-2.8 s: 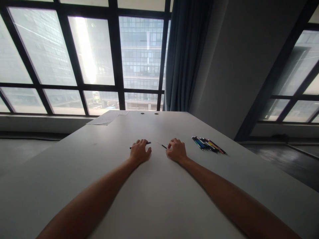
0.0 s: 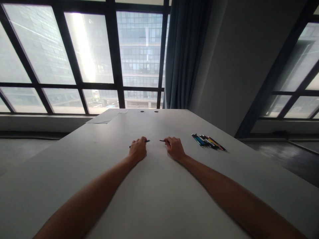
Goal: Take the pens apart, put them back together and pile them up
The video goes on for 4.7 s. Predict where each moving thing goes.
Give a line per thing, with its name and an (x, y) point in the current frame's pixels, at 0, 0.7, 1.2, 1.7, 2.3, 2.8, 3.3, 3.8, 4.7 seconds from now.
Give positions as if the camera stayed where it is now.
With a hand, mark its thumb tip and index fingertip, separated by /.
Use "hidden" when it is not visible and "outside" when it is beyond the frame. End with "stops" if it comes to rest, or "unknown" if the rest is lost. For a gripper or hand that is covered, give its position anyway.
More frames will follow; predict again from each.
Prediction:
black pen barrel: (140, 143) (140, 144) (142, 143) (142, 143) (142, 143) (146, 145) stops
thin pen refill: (165, 141) (165, 143) (166, 140) (166, 139) (164, 140) (158, 143) hidden hidden hidden
left hand: (145, 143)/(146, 141) (146, 143)/(148, 141) (149, 144)/(151, 143) (148, 143)/(150, 142) (149, 143)/(150, 142) (154, 146)/(155, 144) stops

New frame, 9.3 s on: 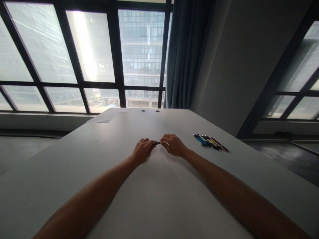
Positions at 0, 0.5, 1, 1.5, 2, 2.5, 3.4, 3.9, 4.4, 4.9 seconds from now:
black pen barrel: (149, 145) (149, 145) (150, 145) (152, 139) (158, 146) (163, 145) (166, 145) (166, 144) (167, 143) (175, 137)
left hand: (156, 145)/(157, 143) (157, 146)/(157, 144) (157, 147)/(158, 144) (152, 141)/(153, 142) (157, 143)/(156, 150) (151, 143)/(151, 148) stops
right hand: (161, 143)/(160, 143) (161, 143)/(161, 144) (161, 145)/(162, 147) (164, 135)/(163, 132) (157, 146)/(158, 143) (156, 151)/(161, 147) (155, 156)/(164, 149) (156, 154)/(164, 148) (157, 150)/(165, 147) (169, 133)/(166, 136)

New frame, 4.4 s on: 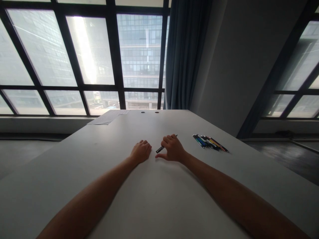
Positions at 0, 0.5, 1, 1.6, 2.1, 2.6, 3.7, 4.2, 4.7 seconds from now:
black pen barrel: (166, 144) (174, 138) (173, 143) (170, 148) (163, 145) (163, 143) hidden (220, 142) (220, 143)
left hand: (151, 147)/(150, 149) (151, 147)/(150, 150) (151, 147)/(150, 150) (155, 149)/(157, 145) (161, 161)/(165, 153) (160, 158)/(163, 153) (154, 149)/(154, 152) stops
right hand: (157, 151)/(165, 148) (168, 134)/(165, 137) (165, 147)/(165, 149) (163, 142)/(162, 141) (164, 144)/(161, 134) (165, 144)/(160, 136) unknown

